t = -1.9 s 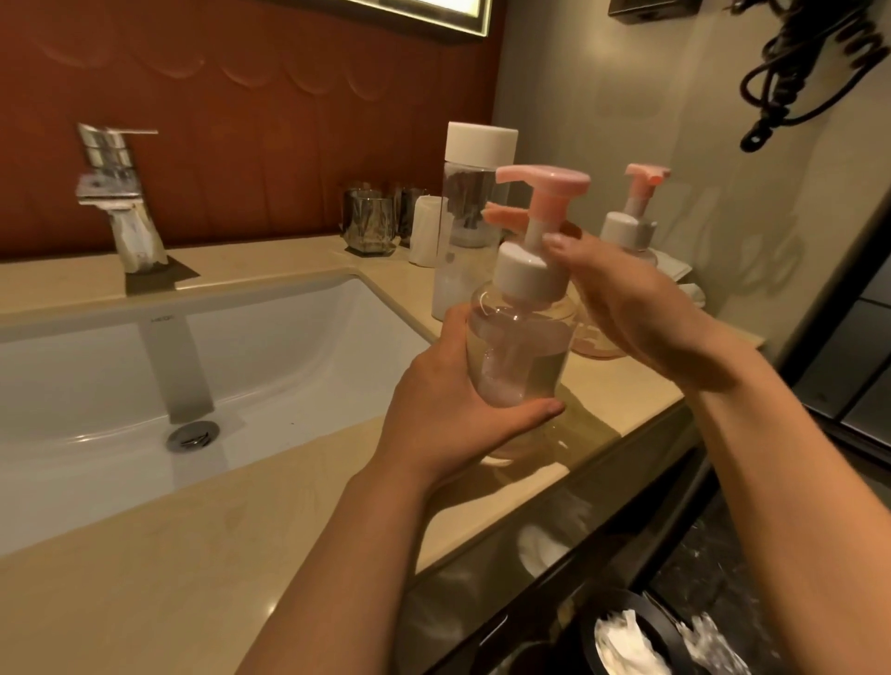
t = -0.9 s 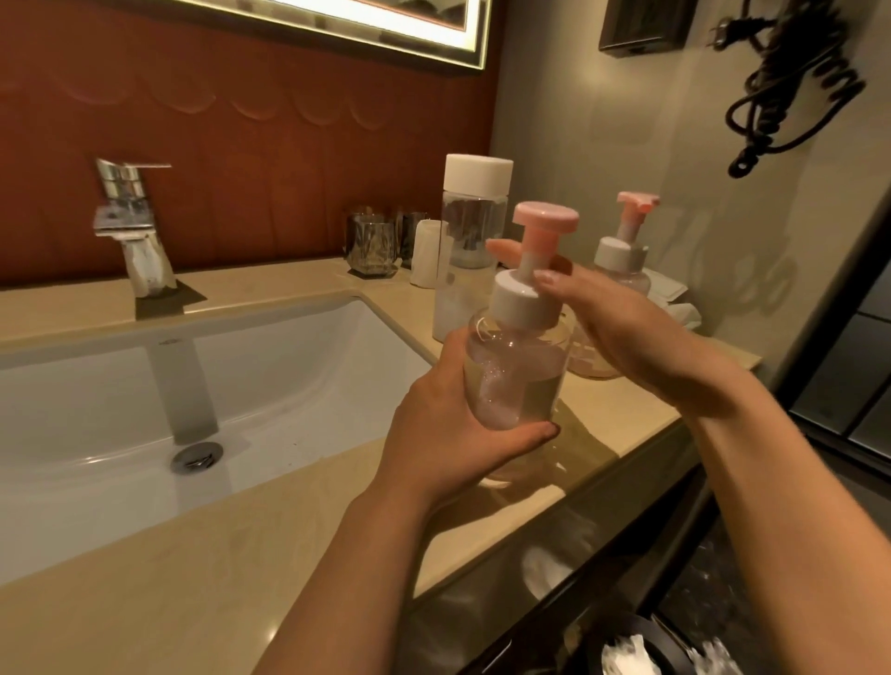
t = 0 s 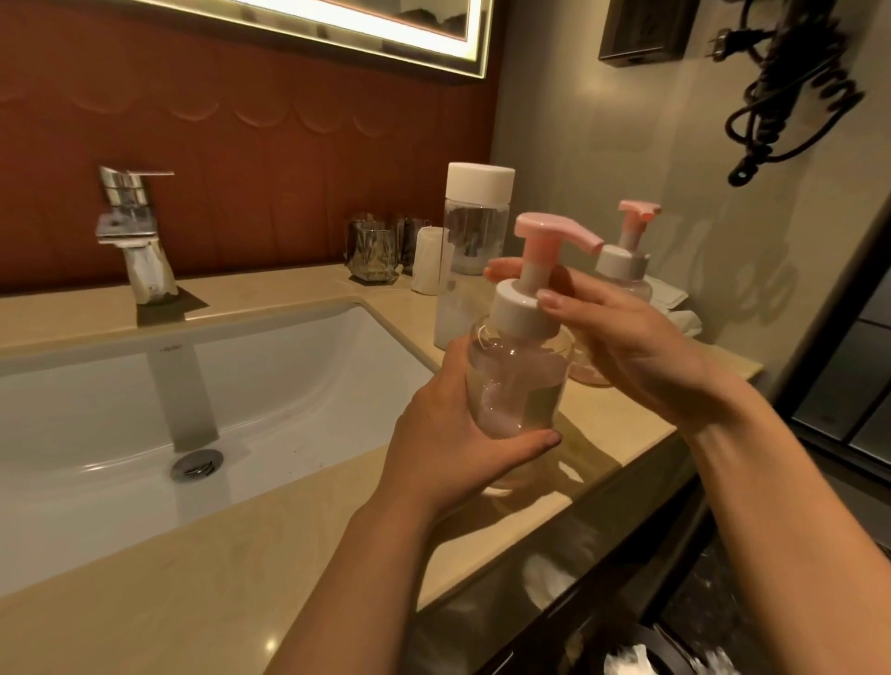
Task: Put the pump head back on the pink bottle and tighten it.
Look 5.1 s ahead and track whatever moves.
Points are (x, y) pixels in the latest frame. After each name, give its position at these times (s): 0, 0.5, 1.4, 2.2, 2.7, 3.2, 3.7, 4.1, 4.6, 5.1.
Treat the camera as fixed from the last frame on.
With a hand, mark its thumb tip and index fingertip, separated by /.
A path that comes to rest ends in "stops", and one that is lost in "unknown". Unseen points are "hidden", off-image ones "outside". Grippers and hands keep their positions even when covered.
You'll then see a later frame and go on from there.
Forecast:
pink soap bottle: (517, 385) (514, 387) (513, 388) (504, 385) (505, 383) (528, 373) (556, 344) (559, 344) (570, 349) (570, 349)
pink pump head with white collar: (537, 262) (535, 261) (532, 265) (527, 262) (528, 259) (554, 253) (581, 241) (586, 240) (597, 242) (597, 242)
left hand: (565, 437)/(501, 329) (566, 440)/(504, 330) (563, 435)/(500, 325) (563, 443)/(499, 333) (572, 435)/(492, 323) (506, 358)/(509, 300) (480, 356)/(501, 364) (438, 338)/(470, 355) (456, 349)/(474, 377) (350, 462)/(371, 469)
right hand: (515, 298)/(486, 268) (470, 297)/(502, 267) (514, 300)/(491, 270) (503, 296)/(505, 265) (583, 350)/(570, 301) (470, 425)/(579, 324) (520, 377)/(596, 305) (529, 368)/(584, 317) (546, 474)/(526, 425) (501, 585)/(473, 474)

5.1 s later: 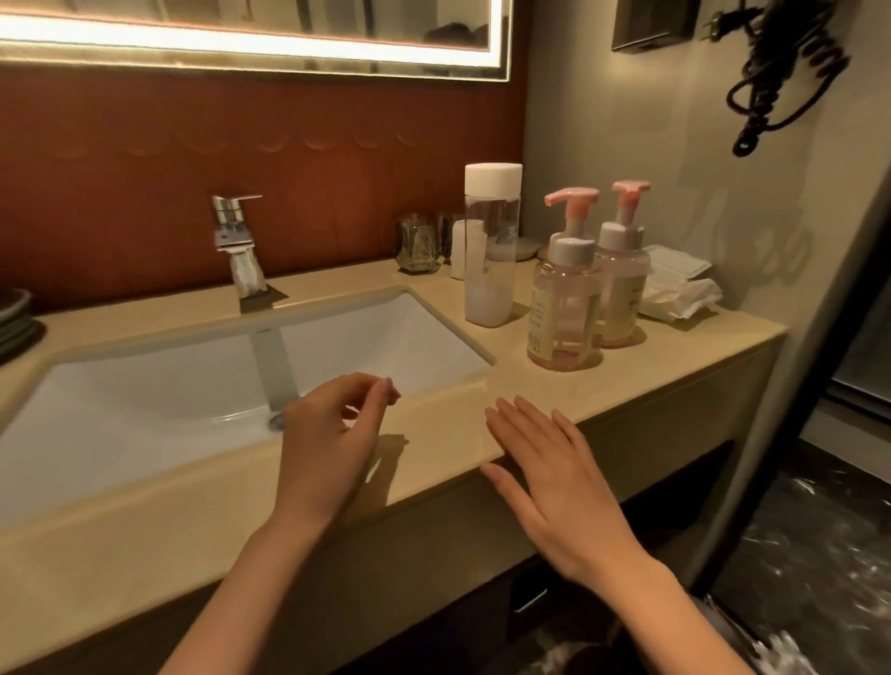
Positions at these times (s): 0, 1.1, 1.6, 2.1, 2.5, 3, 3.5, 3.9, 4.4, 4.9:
left hand: (387, 383)/(401, 388) (175, 305)/(191, 314) (277, 223)/(287, 238) (274, 116)/(277, 131) outside outside outside outside outside outside
right hand: (487, 461)/(482, 403) (202, 280)/(194, 273) (289, 212)/(275, 218) (266, 73)/(259, 95) outside outside outside outside outside outside

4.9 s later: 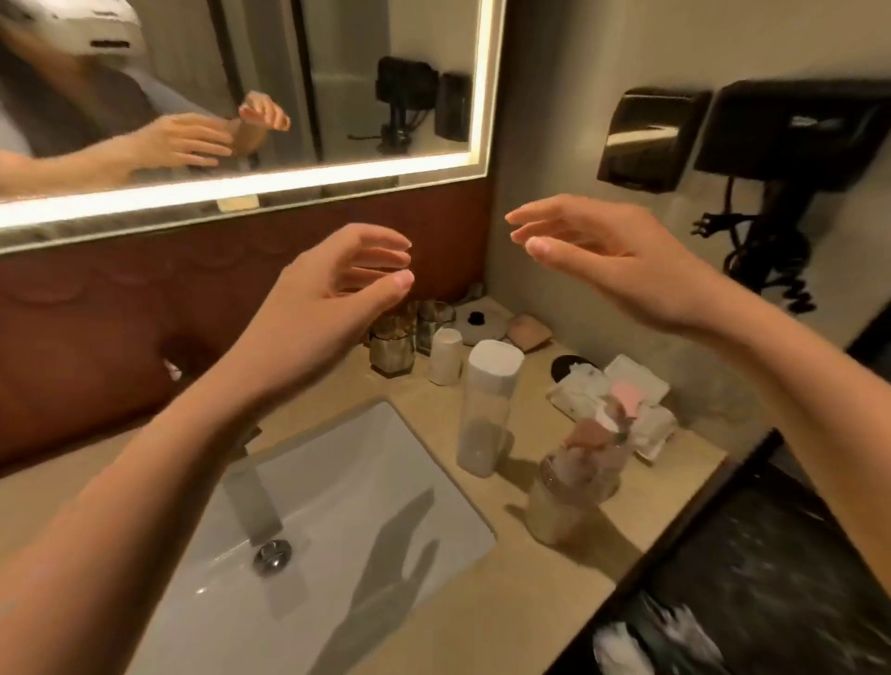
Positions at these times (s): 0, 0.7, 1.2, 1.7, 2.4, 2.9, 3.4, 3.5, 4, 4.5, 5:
pink soap bottle: (560, 498) (560, 498) (564, 508) (412, 527) (298, 384) (294, 380) (297, 373) stops
pink pump head with white collar: (582, 445) (582, 445) (573, 453) (408, 434) (292, 319) (284, 327) stops
pink pump bottle with pale label: (603, 457) (629, 434) (609, 447) (496, 449) (337, 353) (340, 360) stops
left hand: (414, 269)/(419, 236) (562, 423)/(536, 383) (592, 457)/(570, 448) (448, 422)/(399, 412) (309, 321)/(275, 307) (290, 327)/(273, 310) (291, 318)/(257, 304) (274, 352)/(235, 337) outside outside outside
right hand: (521, 240)/(499, 214) (619, 416)/(581, 387) (601, 431)/(574, 411) (498, 414)/(470, 391) (325, 311)/(318, 304) (326, 313)/(310, 303) (308, 340)/(273, 314) (290, 363)/(254, 339) outside outside outside

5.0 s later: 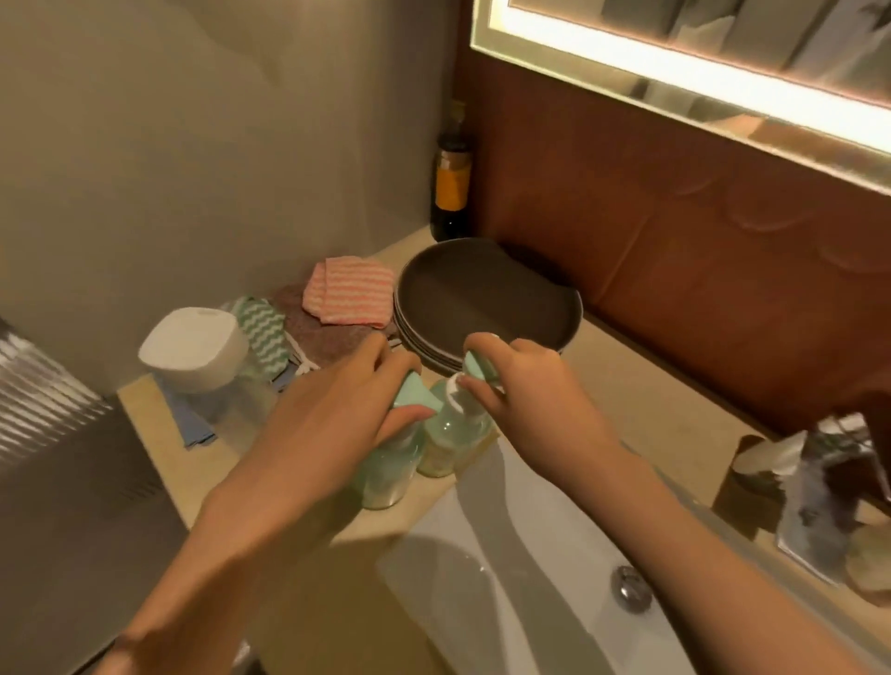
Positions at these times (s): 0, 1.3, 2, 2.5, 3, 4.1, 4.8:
green pump bottle: (391, 459) (655, 372) (646, 370) stops
green pump bottle: (452, 429) (716, 404) stops
tall clear bottle with white cap: (216, 379) (216, 379) (216, 379) (276, 370) (455, 340) outside outside
left hand: (433, 412)/(408, 382) (728, 357)/(728, 292) (250, 376)/(63, 268) (325, 406)/(270, 372) (485, 391)/(427, 342) outside outside
right hand: (456, 367)/(461, 338) (802, 360)/(814, 330) (345, 500)/(368, 377) (296, 532)/(352, 431) (436, 482)/(474, 414) outside outside

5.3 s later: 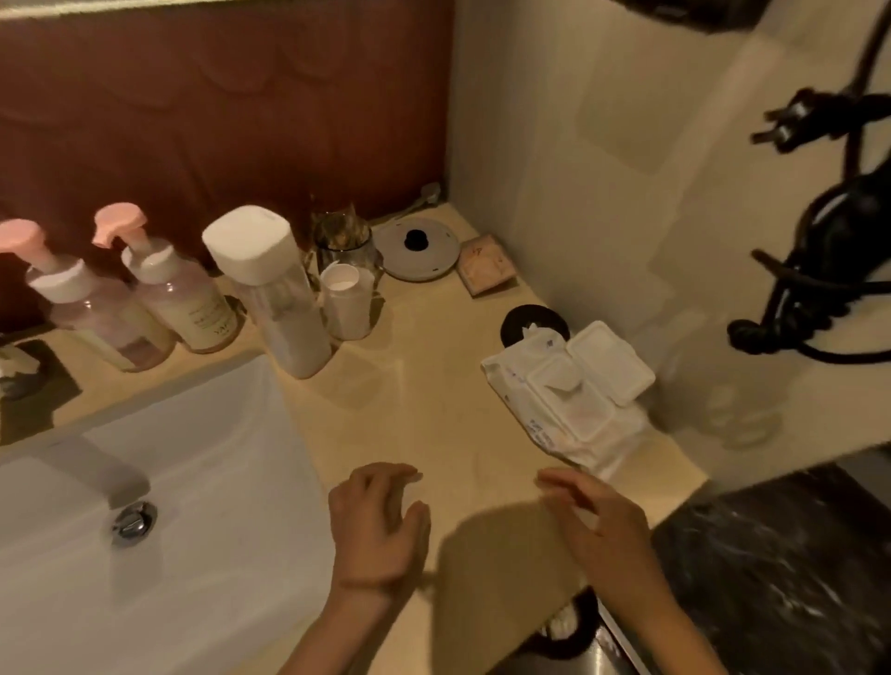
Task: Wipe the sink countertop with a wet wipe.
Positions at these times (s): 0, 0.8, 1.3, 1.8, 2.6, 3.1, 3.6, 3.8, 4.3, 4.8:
white wet wipe pack: (568, 394) (535, 435) (519, 469) (518, 477) (525, 509) (553, 472) (586, 420) stops
white wet wipe: hidden hidden hidden (518, 457) (540, 452) (625, 453) (624, 446) (562, 467) (404, 615) (460, 436)
left hand: (419, 500)/(425, 473) (529, 514)/(537, 448) (519, 489)/(497, 430) (524, 491)/(513, 426) (532, 512)/(503, 448) (591, 500)/(547, 416) (563, 420)/(578, 420) (524, 449)/(532, 457) (385, 589)/(400, 573) (280, 568)/(298, 541)
right hand: (540, 496)/(531, 478) (528, 455)/(510, 427) (541, 471)/(526, 454) (524, 455)/(519, 458) (586, 413)/(578, 418) (685, 437)/(671, 432) (688, 435)/(671, 432) (612, 448)/(597, 446) (392, 644)/(379, 627) (480, 458)/(466, 440)

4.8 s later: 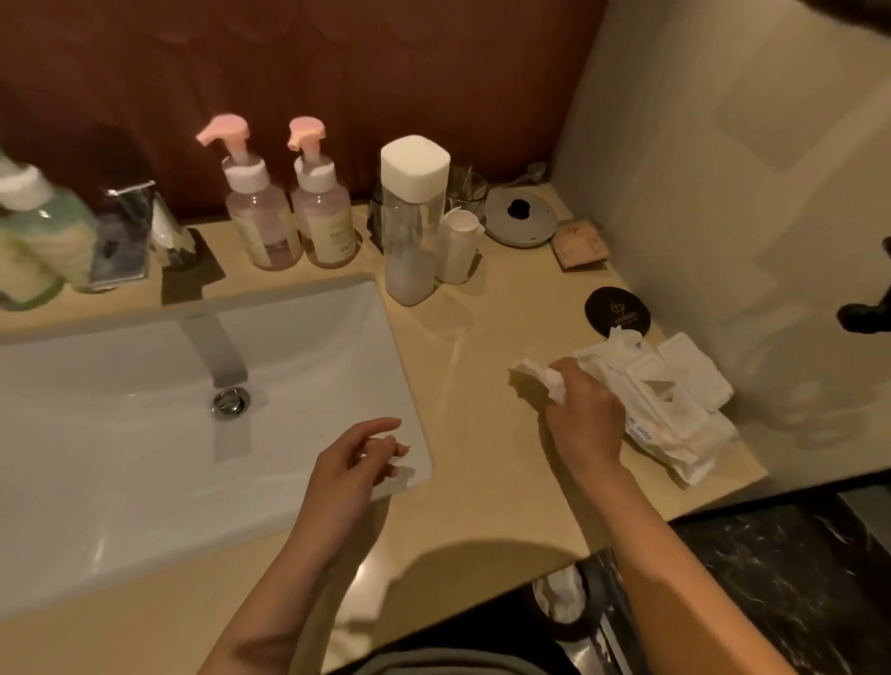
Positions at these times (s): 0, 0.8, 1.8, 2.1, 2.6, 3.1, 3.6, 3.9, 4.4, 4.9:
white wet wipe: (543, 377) (474, 323) (420, 324) (465, 454) (503, 386) (475, 517) (508, 355) (470, 327) (451, 390) (439, 338)
left hand: (389, 437)/(407, 420) (378, 449)/(392, 431) (372, 445)/(385, 428) (385, 448)/(399, 432) (406, 441)/(418, 427) (378, 417)/(407, 435) (364, 419)/(397, 439) (369, 426)/(397, 444) (368, 433)/(394, 444) (366, 435)/(390, 443)
right hand: (558, 400)/(549, 381) (474, 350)/(460, 319) (420, 354)/(398, 332) (493, 496)/(460, 479) (510, 414)/(484, 386) (511, 569)/(471, 543) (507, 388)/(492, 352) (461, 358)/(449, 326) (471, 418)/(441, 406) (446, 363)/(422, 338)

